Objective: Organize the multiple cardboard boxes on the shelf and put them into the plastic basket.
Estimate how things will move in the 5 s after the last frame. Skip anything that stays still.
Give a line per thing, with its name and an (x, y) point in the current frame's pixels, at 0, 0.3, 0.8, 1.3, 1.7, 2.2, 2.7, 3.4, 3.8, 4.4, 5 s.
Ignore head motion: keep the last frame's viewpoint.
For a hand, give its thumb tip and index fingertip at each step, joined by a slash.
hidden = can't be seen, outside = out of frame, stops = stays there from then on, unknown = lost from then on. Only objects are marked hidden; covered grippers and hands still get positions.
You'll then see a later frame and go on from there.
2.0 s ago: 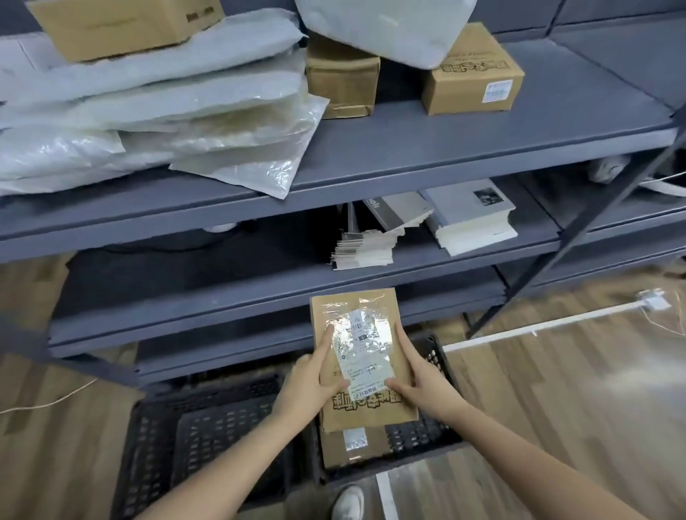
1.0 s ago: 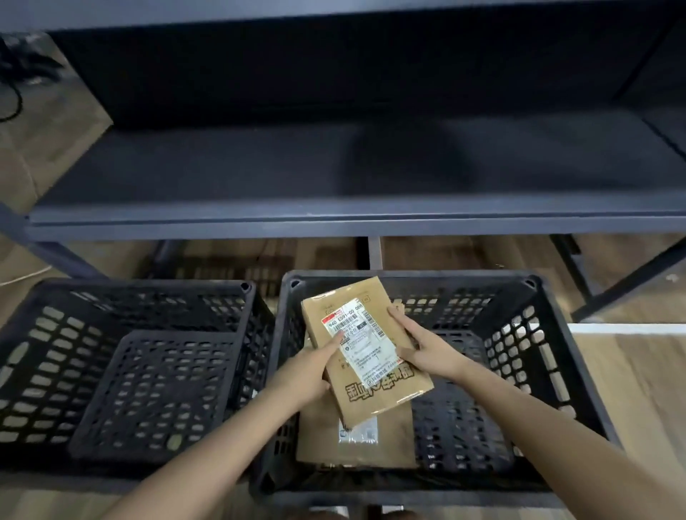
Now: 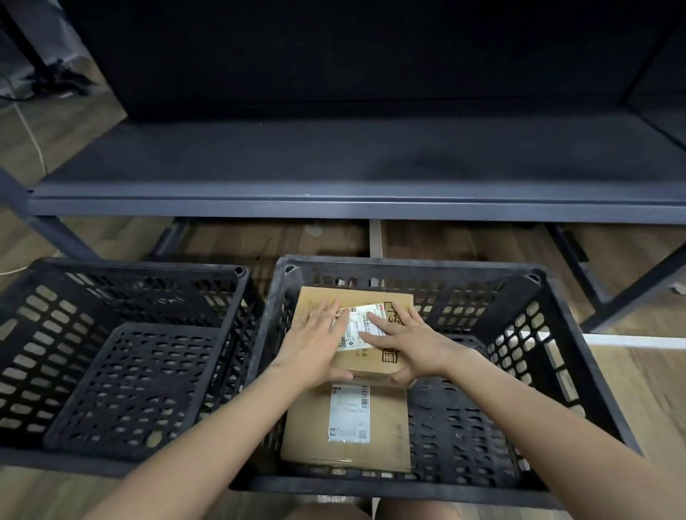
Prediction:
cardboard box with red-marked label: (356, 330) (341, 321) (340, 320) (336, 313) (316, 203) stops
left hand: (353, 371)/(347, 304) (332, 360)/(330, 301) (320, 358)/(329, 300) (323, 360)/(328, 298) (330, 296)/(326, 263) unknown
right hand: (388, 375)/(357, 328) (375, 358)/(372, 297) (378, 359)/(378, 295) (370, 360)/(374, 299) (353, 306)/(362, 263) unknown

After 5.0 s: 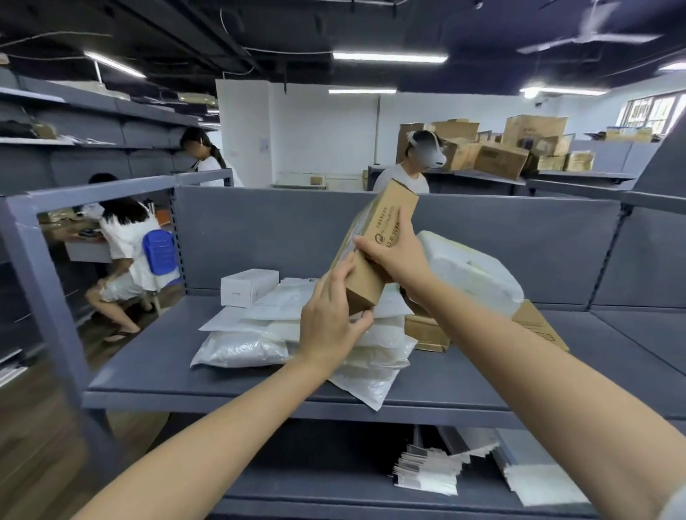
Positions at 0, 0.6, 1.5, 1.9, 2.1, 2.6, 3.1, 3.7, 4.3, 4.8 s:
cardboard box with handwritten label: (372, 247) (390, 281) (376, 359) (376, 293) (385, 308) (403, 358) outside outside outside outside
left hand: (369, 315)/(353, 258) (362, 287)/(342, 252) (359, 330)/(368, 290) (358, 309)/(322, 256) (357, 319)/(331, 264) (376, 370)/(354, 309) outside/(402, 465) outside outside outside
right hand: (353, 234)/(400, 201) (432, 279)/(436, 234) (422, 330)/(401, 301) (423, 319)/(432, 278) (414, 323)/(439, 276) (435, 368)/(457, 320) (486, 517)/(460, 471) outside outside outside

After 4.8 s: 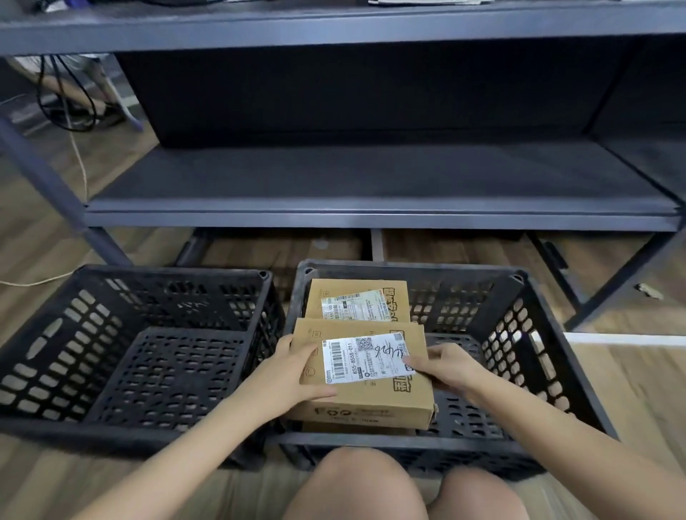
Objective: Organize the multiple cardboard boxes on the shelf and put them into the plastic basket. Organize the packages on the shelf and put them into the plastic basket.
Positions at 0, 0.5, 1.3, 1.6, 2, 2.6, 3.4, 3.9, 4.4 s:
cardboard box with handwritten label: (362, 371) (369, 381) (362, 402) (363, 402) (363, 404) (362, 403) (353, 347) (353, 347) hidden
left hand: (343, 393)/(327, 335) (341, 408)/(329, 350) (320, 413)/(322, 371) (336, 414)/(345, 368) (331, 411)/(371, 383) (328, 397)/(370, 388) (317, 210)/(335, 205) unknown
right hand: (401, 361)/(404, 365) (410, 374)/(418, 378) (393, 408)/(409, 401) (395, 409)/(396, 367) (402, 431)/(383, 374) (404, 434)/(371, 394) (399, 239)/(383, 206) unknown

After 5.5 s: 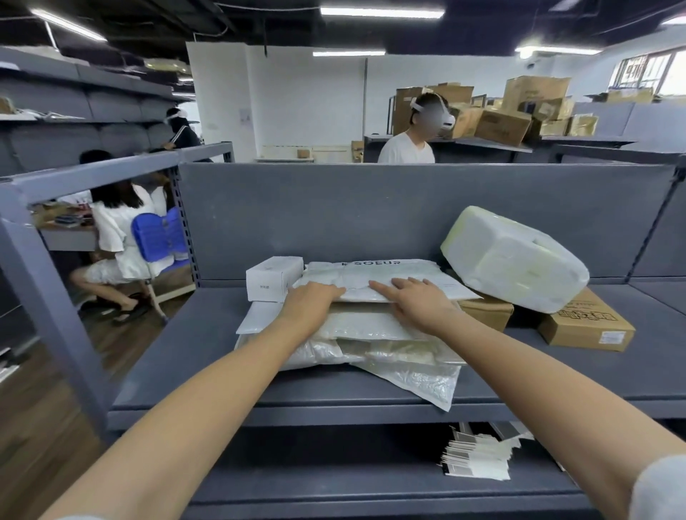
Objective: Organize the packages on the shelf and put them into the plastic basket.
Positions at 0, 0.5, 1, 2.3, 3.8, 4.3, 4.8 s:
large white mailer with yellowish tape: (375, 280) (395, 249) (437, 190) (437, 275) (436, 355) (378, 438) (279, 427)
left hand: (334, 293)/(345, 283) (339, 208)/(358, 181) (376, 245)/(323, 188) (409, 346)/(309, 302) (316, 325)/(285, 253) (272, 442)/(220, 360) (200, 418)/(152, 344)
right hand: (396, 297)/(372, 278) (432, 230)/(401, 210) (537, 177)/(517, 156) (534, 319)/(609, 255) (561, 362)/(594, 275) (476, 427)/(505, 334) (356, 422)/(400, 346)

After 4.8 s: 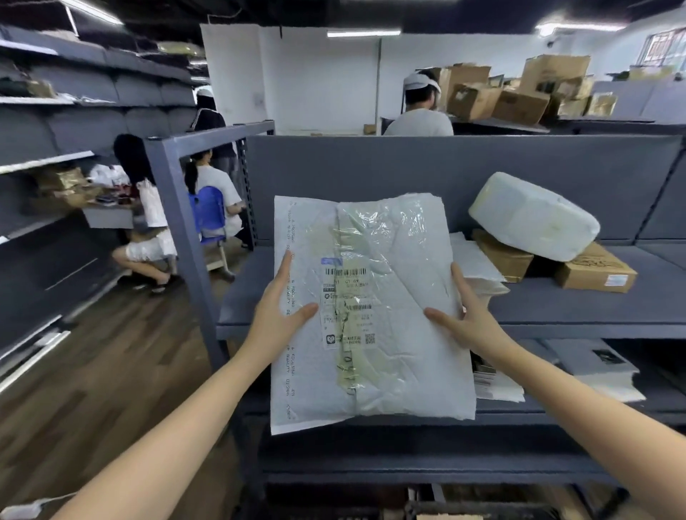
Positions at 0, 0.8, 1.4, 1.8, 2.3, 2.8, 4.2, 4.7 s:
large white mailer with yellowish tape: (370, 311) (256, 369) (273, 471) outside outside outside outside outside
left hand: (317, 302)/(291, 246) (284, 347)/(298, 296) (263, 405)/(242, 348) outside/(255, 478) outside outside outside outside
right hand: (424, 308)/(452, 261) (371, 348)/(394, 289) (362, 420)/(373, 374) (362, 516)/(374, 482) outside outside outside outside

